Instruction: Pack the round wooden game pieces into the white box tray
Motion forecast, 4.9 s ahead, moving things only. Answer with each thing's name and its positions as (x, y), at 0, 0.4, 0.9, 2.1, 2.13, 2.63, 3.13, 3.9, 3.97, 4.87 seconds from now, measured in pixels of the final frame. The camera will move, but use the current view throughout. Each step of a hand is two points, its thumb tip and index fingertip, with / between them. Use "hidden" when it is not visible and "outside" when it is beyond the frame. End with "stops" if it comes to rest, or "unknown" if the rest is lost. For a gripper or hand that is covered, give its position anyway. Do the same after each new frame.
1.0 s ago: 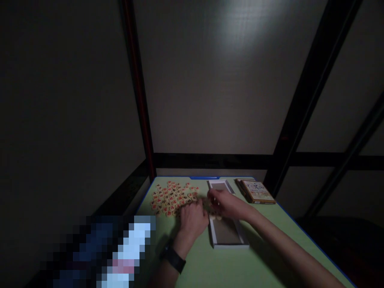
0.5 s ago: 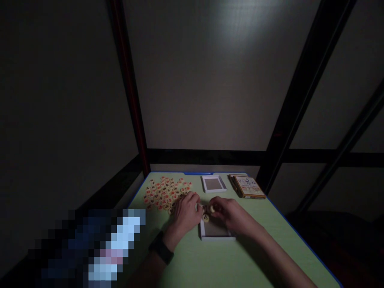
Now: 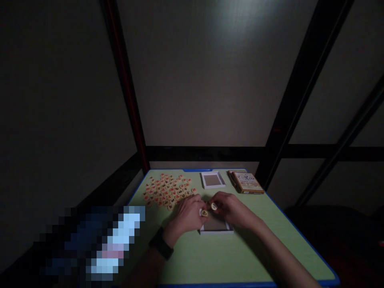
round wooden game piece: (202, 212) (202, 211) (201, 207) (202, 204) (202, 204) hidden hidden hidden hidden hidden
left hand: (206, 219)/(205, 213) (202, 214)/(205, 212) (200, 211)/(201, 204) (197, 205)/(195, 211) (197, 205)/(195, 211) (199, 206)/(196, 209) (204, 217)/(205, 216) (193, 202)/(195, 203) (192, 200)/(195, 202) (204, 191)/(203, 193)
right hand: (219, 210)/(210, 207) (217, 211)/(210, 207) (211, 213)/(208, 209) (218, 198)/(213, 195) (218, 197)/(214, 195) (211, 194)/(206, 193) (185, 191)/(179, 193) unknown

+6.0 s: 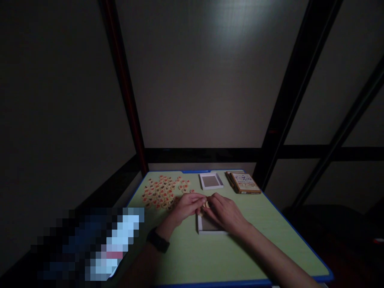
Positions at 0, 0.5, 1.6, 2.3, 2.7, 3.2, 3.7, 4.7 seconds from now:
round wooden game piece: hidden hidden (208, 203) (207, 210) stops
right hand: (205, 207)/(207, 204) (208, 219)/(208, 211) (208, 207)/(207, 203) (208, 215)/(207, 209) (208, 215)/(208, 208) (208, 208)/(211, 205) (211, 204)/(212, 208) (211, 205)/(212, 210)

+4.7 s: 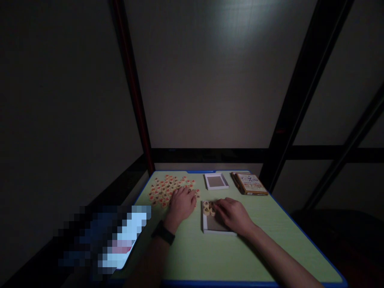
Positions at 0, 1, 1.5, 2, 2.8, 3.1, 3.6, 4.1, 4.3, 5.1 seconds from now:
left hand: (194, 197)/(194, 197) (196, 197)/(197, 193) (196, 199)/(195, 204) (193, 200)/(196, 200) (200, 201)/(203, 195) (201, 202)/(204, 196) (199, 200)/(204, 195) (212, 219)/(211, 211) (210, 214)/(212, 204) (201, 211)/(208, 201)
right hand: (216, 206)/(217, 210) (206, 186)/(204, 185) (175, 183)/(176, 179) (176, 184)/(175, 180) (213, 224)/(209, 224) (213, 225)/(209, 228) (210, 220)/(208, 223) (210, 215)/(204, 212) (209, 218)/(205, 218) (212, 222)/(207, 219)

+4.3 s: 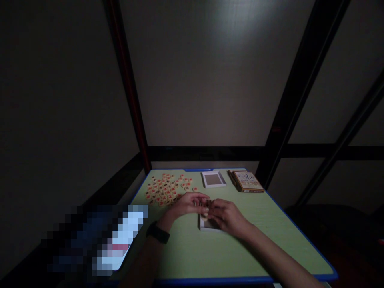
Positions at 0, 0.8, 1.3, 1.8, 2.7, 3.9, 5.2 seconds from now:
left hand: (208, 212)/(210, 202) (199, 209)/(206, 199) (208, 222)/(211, 198) (205, 222)/(210, 199) (171, 205)/(174, 201) (181, 191)/(187, 187) (181, 195)/(187, 190)
right hand: (207, 216)/(203, 216) (210, 220)/(204, 217) (216, 215)/(214, 209) (216, 213)/(213, 210) (219, 203)/(214, 201) (217, 198)/(213, 198) (194, 196)/(190, 196)

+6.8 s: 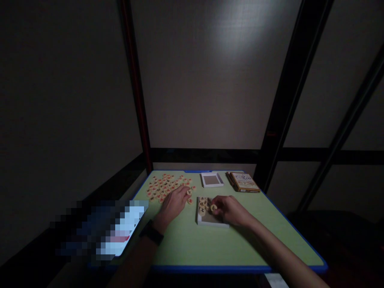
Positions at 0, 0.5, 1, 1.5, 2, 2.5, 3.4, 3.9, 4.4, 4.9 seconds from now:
round wooden game piece: (189, 192) (189, 193) (189, 194) (198, 197) (202, 201) hidden hidden hidden hidden hidden
round wooden game piece: (214, 208) (209, 214) stops
left hand: (188, 195)/(191, 191) (188, 196)/(191, 192) (188, 196)/(191, 192) (204, 209)/(202, 197) (205, 210)/(205, 199) (200, 214)/(206, 201) (200, 214)/(206, 203) (195, 210)/(191, 215) (197, 213)/(195, 219) (169, 197)/(172, 193)
right hand: (216, 213)/(211, 208) (213, 220)/(209, 216) (215, 216)/(209, 212) (207, 211)/(199, 200) (208, 209)/(202, 206) (211, 214)/(207, 215) (214, 216)/(207, 211) (221, 198)/(218, 195) stops

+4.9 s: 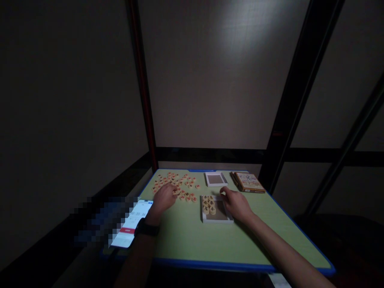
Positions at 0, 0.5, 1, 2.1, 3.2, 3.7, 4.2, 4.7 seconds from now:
round wooden game piece: hidden hidden hidden hidden (198, 183) (203, 190) (196, 187) hidden

